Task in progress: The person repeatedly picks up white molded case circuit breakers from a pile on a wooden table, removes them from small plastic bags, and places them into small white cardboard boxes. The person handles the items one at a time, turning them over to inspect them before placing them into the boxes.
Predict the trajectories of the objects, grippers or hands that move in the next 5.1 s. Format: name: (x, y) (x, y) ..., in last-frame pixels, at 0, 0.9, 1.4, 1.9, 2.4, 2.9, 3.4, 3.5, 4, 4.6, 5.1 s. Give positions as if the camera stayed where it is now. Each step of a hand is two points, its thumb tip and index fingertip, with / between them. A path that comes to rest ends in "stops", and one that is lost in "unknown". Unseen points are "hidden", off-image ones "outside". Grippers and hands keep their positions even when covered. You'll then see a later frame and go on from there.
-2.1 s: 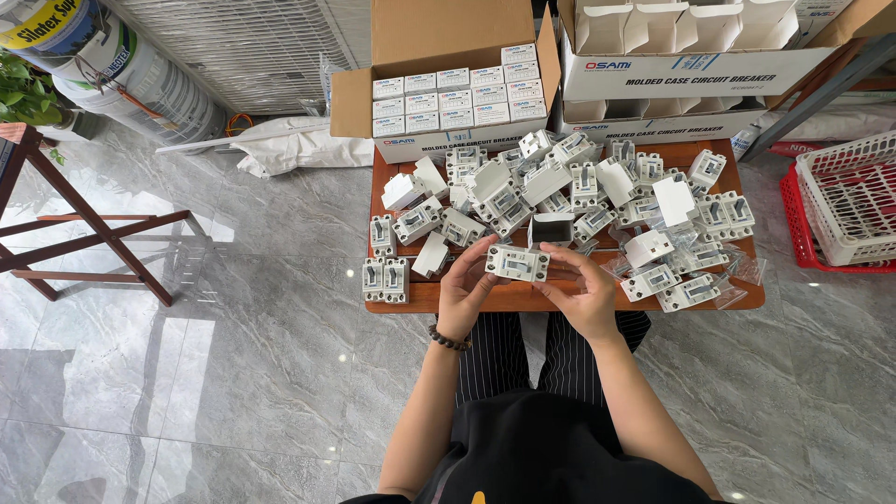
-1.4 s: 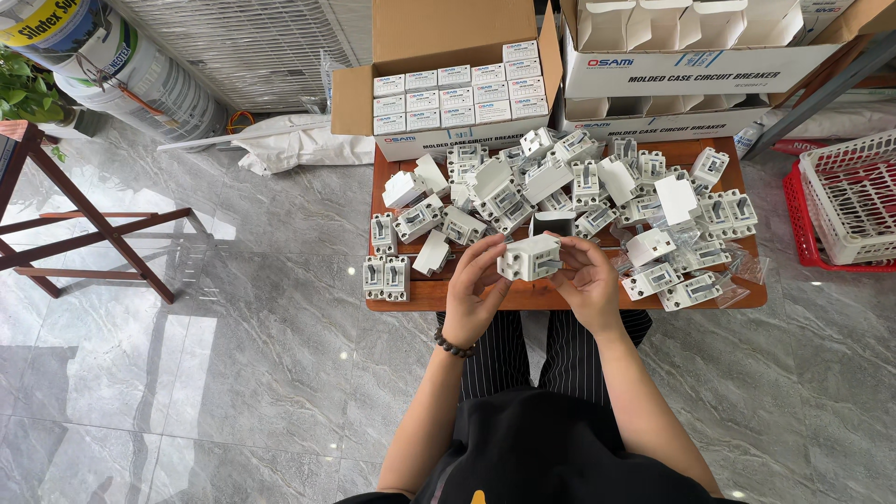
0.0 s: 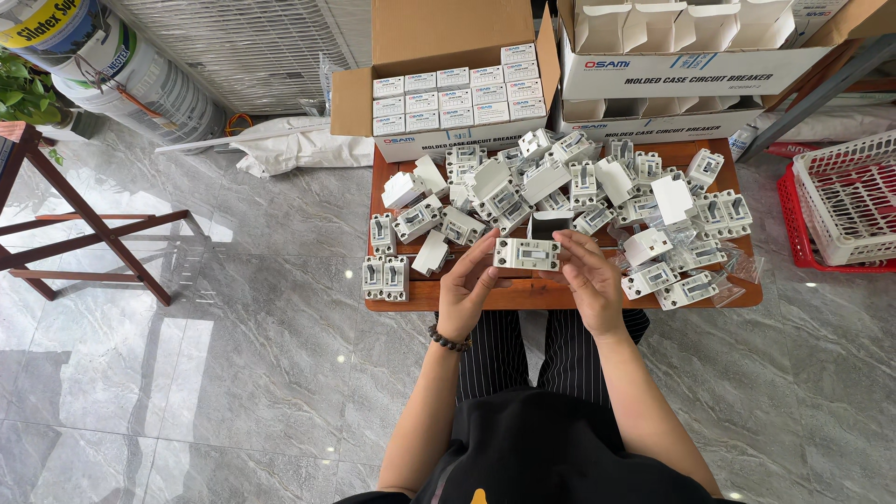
white molded case circuit breaker: (526, 253) (526, 258) (522, 260) (531, 242) (533, 218) (543, 223) stops
small clear plastic bag of screws: (584, 247) (584, 247) (584, 247) hidden hidden hidden hidden hidden (578, 251) (562, 268) (531, 249)
left hand: (496, 270)/(495, 240) (518, 278)/(496, 242) (493, 261)/(491, 236) (518, 262)/(509, 230) (522, 230)/(516, 198) (539, 238)/(547, 217) (538, 243)/(539, 236) (542, 249)/(539, 235) (526, 259)/(536, 246) (545, 262)/(544, 245) (520, 263)/(513, 262)
right hand: (570, 259)/(561, 236) (548, 269)/(544, 235) (546, 269)/(547, 243) (561, 252)/(567, 246) (562, 229)/(564, 215) (556, 236)/(572, 222) (560, 236)/(572, 224) (560, 239)/(572, 224) (574, 263)/(592, 246) (570, 272)/(571, 281) (536, 268)/(532, 263)

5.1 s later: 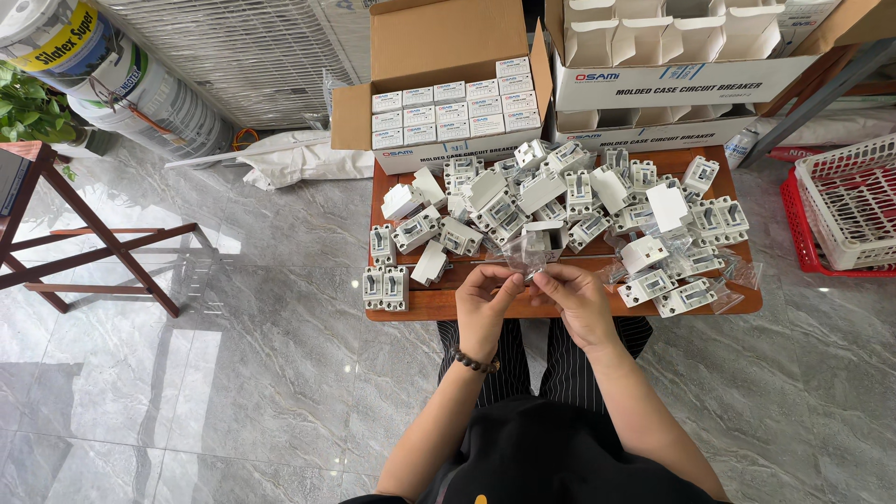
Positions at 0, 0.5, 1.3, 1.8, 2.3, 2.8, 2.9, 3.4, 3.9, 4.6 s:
small clear plastic bag of screws: (528, 260) (529, 262) (531, 270) (539, 268) (538, 277) (531, 270) (536, 259) hidden hidden hidden
left hand: (518, 274)/(511, 273) (530, 275)/(528, 271) (522, 267)/(520, 261) (513, 286)/(540, 279) (526, 277)/(527, 268) (518, 267)/(520, 262) (522, 257)/(520, 254) (545, 234)/(544, 233) (557, 253)/(554, 250) (548, 261)/(550, 245)
right hand: (533, 278)/(530, 274) (538, 274)/(534, 279) (546, 277)/(537, 284) (554, 271)/(535, 267) (545, 280)/(539, 259) (562, 269)/(563, 259) (568, 257)/(568, 249) (562, 253)/(573, 227) (570, 248)/(571, 229) (574, 246)/(580, 221)

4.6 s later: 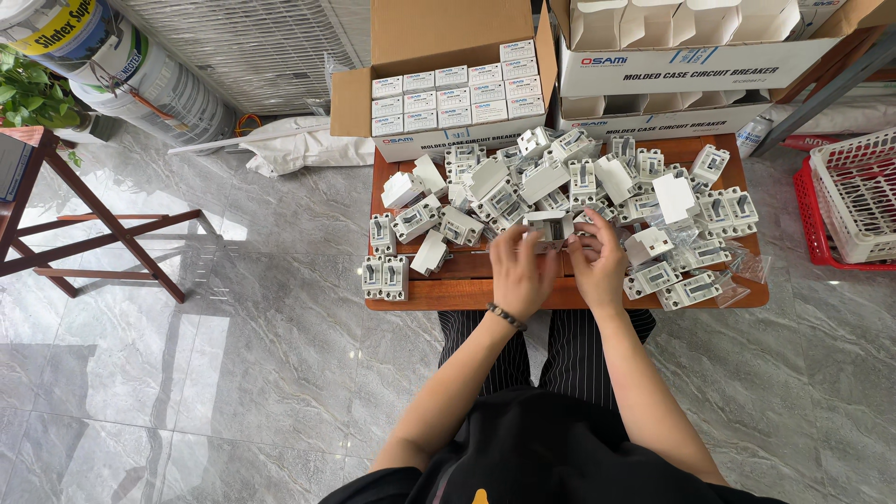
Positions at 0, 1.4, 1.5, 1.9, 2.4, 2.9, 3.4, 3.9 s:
small white cardboard box: (547, 230) (545, 231) (544, 232) (545, 233) (547, 238) (473, 38) (492, 38) (494, 56)
left hand: (551, 251)/(553, 235) (528, 234)/(535, 228) (529, 237)/(537, 230) (529, 245)/(538, 239) (531, 246)/(532, 238) (462, 68)/(470, 28) (467, 53)/(484, 24) (469, 72)/(487, 67)
right hand: (578, 236)/(585, 211) (559, 232)/(556, 222) (559, 234)/(556, 224) (559, 240)/(554, 234) (553, 242)/(558, 240) (548, 279)/(547, 270) (547, 283)/(542, 281) (547, 284)/(542, 284)

